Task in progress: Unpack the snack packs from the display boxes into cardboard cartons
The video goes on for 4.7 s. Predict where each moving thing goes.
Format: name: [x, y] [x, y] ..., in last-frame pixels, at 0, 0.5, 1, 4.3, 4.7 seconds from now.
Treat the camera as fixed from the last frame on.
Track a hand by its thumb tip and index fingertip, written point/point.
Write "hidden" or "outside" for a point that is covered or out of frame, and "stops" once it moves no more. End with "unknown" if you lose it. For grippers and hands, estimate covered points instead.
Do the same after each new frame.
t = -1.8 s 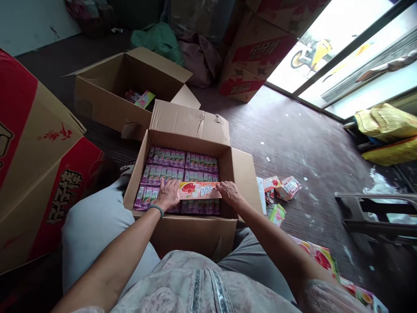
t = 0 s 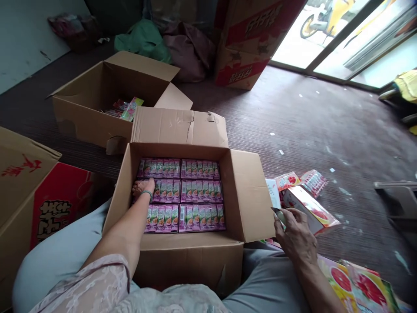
purple passion fruit snack box: [160, 191] [164, 192] [161, 201] [318, 207] [318, 207]
purple passion fruit snack box: [201, 190] [201, 190] [201, 190] [199, 190] [202, 200]
small metal cutter blade: [279, 215] [276, 214] [284, 217] [256, 199] [266, 203]
left hand: [152, 178]/[140, 182] [171, 178]/[162, 175] [164, 186]/[150, 178] [197, 179]/[192, 182] unknown
right hand: [278, 216]/[280, 211] [276, 217]/[276, 215] [285, 221]/[281, 211] [253, 198]/[256, 193] [269, 206]/[262, 203]

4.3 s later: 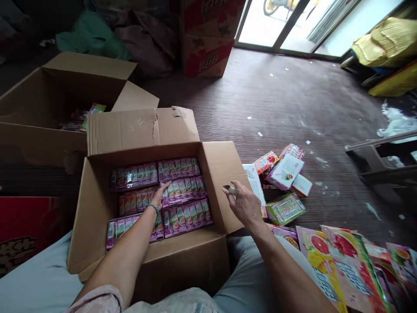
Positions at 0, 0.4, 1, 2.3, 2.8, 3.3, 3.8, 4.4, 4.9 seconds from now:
purple passion fruit snack box: [183, 190] [185, 202] [188, 232] [251, 174] [273, 191] stops
purple passion fruit snack box: [188, 217] [188, 217] [188, 217] [188, 217] [188, 217] [186, 217] [182, 217] [167, 302] [166, 288]
small metal cutter blade: [229, 190] [235, 192] hidden hidden [236, 195] [233, 190] [236, 189] hidden hidden
right hand: [226, 189]/[230, 183] [237, 195]/[233, 193] outside/[136, 300] [288, 247]/[301, 230] [230, 197]/[234, 193] [227, 193]/[230, 193] [239, 195]/[234, 188] [154, 309]/[153, 293] [190, 274]/[188, 261]

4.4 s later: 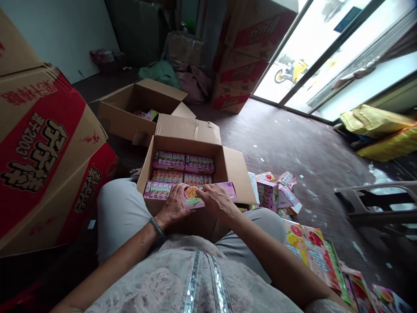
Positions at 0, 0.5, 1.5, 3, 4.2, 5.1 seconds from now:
purple passion fruit snack box: [208, 196] [206, 194] [283, 181] [287, 205] [287, 205] hidden
purple passion fruit snack box: [162, 190] [162, 190] [165, 192] [201, 196] [206, 206] [290, 187]
left hand: [197, 207]/[190, 187] [187, 204]/[190, 188] [176, 182]/[166, 174] [216, 199]/[215, 188] [179, 212]/[186, 194] [181, 177]/[176, 167]
right hand: [202, 197]/[198, 196] [218, 194]/[215, 193] [279, 191]/[293, 191] [242, 189]/[236, 190] [245, 202]/[240, 204] [295, 195]/[305, 195]

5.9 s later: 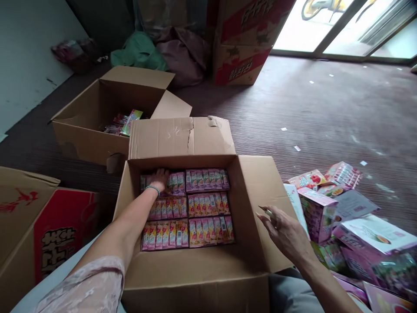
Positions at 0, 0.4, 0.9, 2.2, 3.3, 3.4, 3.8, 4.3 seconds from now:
purple passion fruit snack box: [164, 183] [160, 206] [188, 257] [216, 256] [372, 248] stops
purple passion fruit snack box: [207, 180] [207, 180] [207, 180] [207, 180] [207, 180] [207, 180] [208, 180] [212, 202]
small metal cutter blade: [266, 211] [264, 211] [280, 284] outside [313, 227] [283, 218] [266, 212] [273, 206]
left hand: [169, 193]/[168, 173] [146, 213]/[151, 201] [160, 295]/[161, 267] outside/[159, 312] [187, 203]/[179, 192] [190, 191]/[182, 181] [200, 188]/[195, 171] [191, 208]/[194, 194]
right hand: [260, 213]/[261, 209] [263, 214]/[261, 207] [288, 305]/[268, 275] outside [302, 232]/[307, 222] [277, 220]/[279, 215] [262, 212]/[263, 212] [274, 211]/[270, 202]

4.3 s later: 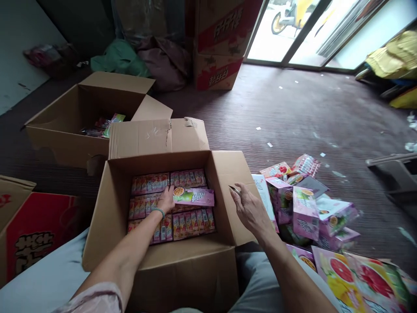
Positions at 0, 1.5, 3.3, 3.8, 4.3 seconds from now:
purple passion fruit snack box: [193, 197] [195, 242] [334, 214] stops
small metal cutter blade: [235, 190] hidden [233, 194] [240, 197] [242, 199]
left hand: [173, 203]/[175, 190] outside/[125, 297] [180, 197]/[176, 198] [181, 195]/[175, 200] unknown
right hand: [233, 192]/[233, 187] [156, 312]/[159, 302] [229, 198]/[232, 197] [238, 199]/[238, 200] [240, 199]/[240, 201]

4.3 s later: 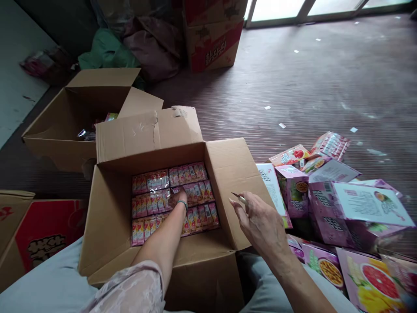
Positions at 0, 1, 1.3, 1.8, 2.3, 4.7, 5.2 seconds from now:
yellow-pink grapefruit snack box: [195, 194] [203, 192] [199, 255] [209, 274] [212, 253] [337, 229] [337, 229]
yellow-pink grapefruit snack box: [150, 203] [150, 203] [150, 203] [150, 203] [150, 203] hidden outside
small metal cutter blade: [239, 197] [252, 177] [263, 232] [251, 262] [240, 289] [232, 191] hidden
right hand: [235, 199]/[237, 199] [252, 184]/[246, 178] [262, 242]/[246, 231] outside [246, 310]/[240, 292] [226, 190]/[230, 181] [196, 279]/[196, 266]

